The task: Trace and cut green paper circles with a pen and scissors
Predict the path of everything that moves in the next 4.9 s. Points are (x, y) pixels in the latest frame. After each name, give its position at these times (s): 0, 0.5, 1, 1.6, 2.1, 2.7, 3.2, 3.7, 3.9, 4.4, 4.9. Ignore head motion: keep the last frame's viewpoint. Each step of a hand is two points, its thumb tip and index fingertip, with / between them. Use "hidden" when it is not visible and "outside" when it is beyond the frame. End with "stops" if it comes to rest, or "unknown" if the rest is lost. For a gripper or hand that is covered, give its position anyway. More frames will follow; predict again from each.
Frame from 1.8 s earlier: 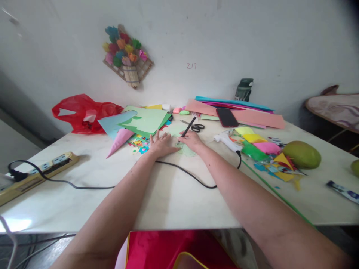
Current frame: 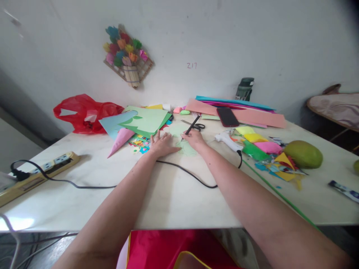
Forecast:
black pen: (191, 127) (192, 127) (196, 126) (199, 124) (195, 127) (191, 126) (187, 128) stops
right hand: (181, 135)/(181, 136) (181, 135)/(181, 135) (189, 129)/(191, 130) (185, 127)/(184, 129) (183, 134)/(183, 134) (180, 133)/(182, 136) (176, 137)/(179, 140) stops

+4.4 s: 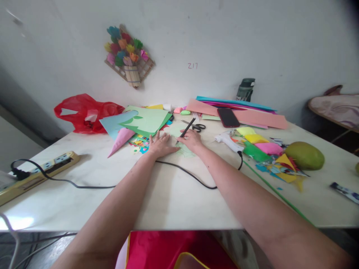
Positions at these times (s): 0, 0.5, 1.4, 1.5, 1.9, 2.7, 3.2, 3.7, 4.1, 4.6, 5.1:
black pen: (187, 129) (188, 129) (189, 128) (189, 128) (189, 127) (190, 128) (191, 127) (193, 127) (201, 119) (189, 127) (195, 123)
right hand: (176, 138)/(179, 140) (178, 138)/(179, 139) (179, 137)/(180, 139) (179, 137)/(181, 140) (179, 137)/(181, 139) (180, 136)/(181, 137) (181, 135)/(182, 136) (184, 131)/(184, 133) (194, 125)/(194, 128) (186, 133)/(186, 132) (183, 130)/(184, 134)

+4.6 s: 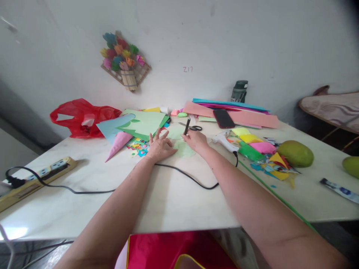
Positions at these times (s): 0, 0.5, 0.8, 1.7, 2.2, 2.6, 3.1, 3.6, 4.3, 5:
black pen: (186, 129) (191, 126) (196, 123) (208, 117) (209, 117) (199, 124) (190, 129) (185, 129) stops
left hand: (175, 149)/(171, 147) (174, 148)/(170, 139) (176, 150)/(172, 137) (192, 150)/(188, 136) (184, 142)/(183, 134) (175, 144)/(168, 133) (178, 148)/(170, 137) stops
right hand: (183, 135)/(183, 134) (180, 133)/(181, 136) (183, 130)/(184, 133) (192, 119)/(193, 123) (194, 118)/(193, 122) (187, 131)/(188, 132) (180, 136)/(180, 137) (176, 138)/(177, 139) stops

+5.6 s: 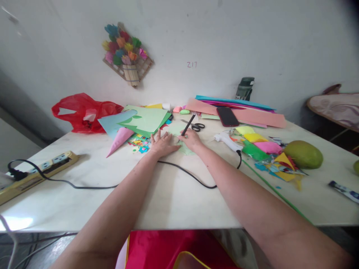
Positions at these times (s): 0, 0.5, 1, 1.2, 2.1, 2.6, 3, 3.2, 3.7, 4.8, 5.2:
black pen: (187, 126) (187, 126) (188, 126) (188, 126) (189, 126) (189, 126) (190, 126) (191, 125) (190, 125) (199, 123) (206, 122)
right hand: (178, 137)/(179, 137) (178, 136)/(179, 137) (177, 137)/(179, 137) (178, 137)/(179, 137) (179, 136)/(180, 136) (180, 135)/(181, 135) (181, 135)/(181, 135) (181, 134)/(181, 135) (182, 134)/(182, 134) (189, 128)/(189, 128) (193, 125)/(193, 126)

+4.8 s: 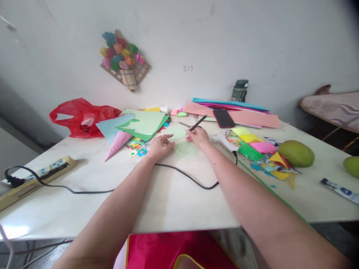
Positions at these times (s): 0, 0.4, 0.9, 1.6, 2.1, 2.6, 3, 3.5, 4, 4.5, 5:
black pen: (196, 125) (202, 124) (194, 127) (189, 129) (188, 129) (188, 129) (188, 129) (189, 129) (190, 128) (192, 127) (198, 126)
right hand: (186, 130)/(187, 131) (190, 127)/(190, 128) (184, 133)/(185, 136) (180, 137)/(180, 138) (179, 138)/(180, 139) (178, 138)/(180, 140) (178, 138)/(180, 140) (179, 138)/(181, 138) (182, 137)/(183, 136) (183, 135)/(183, 136) (185, 130)/(186, 133)

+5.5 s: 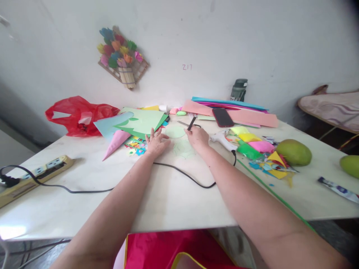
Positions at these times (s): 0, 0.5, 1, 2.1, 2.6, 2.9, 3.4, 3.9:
black pen: (191, 125) (194, 125) (203, 120) (195, 122) (197, 122) (201, 119) (206, 124) (205, 126)
light green paper circle with pen markings: (183, 149) (183, 149) (183, 149) (183, 152) (183, 151) (184, 152) (180, 141) (180, 141)
left hand: (170, 142)/(169, 139) (173, 145)/(170, 146) (165, 140)/(167, 140) (179, 148)/(173, 147) (177, 143)/(170, 142) (181, 149)/(175, 146) (177, 139)/(173, 138) (177, 139)/(174, 137)
right hand: (186, 130)/(187, 130) (182, 130)/(181, 129) (189, 125)/(189, 128) (190, 131)/(193, 132) (194, 134)/(196, 133) (196, 130)/(199, 132) (203, 133)/(204, 134) (202, 133)/(203, 134)

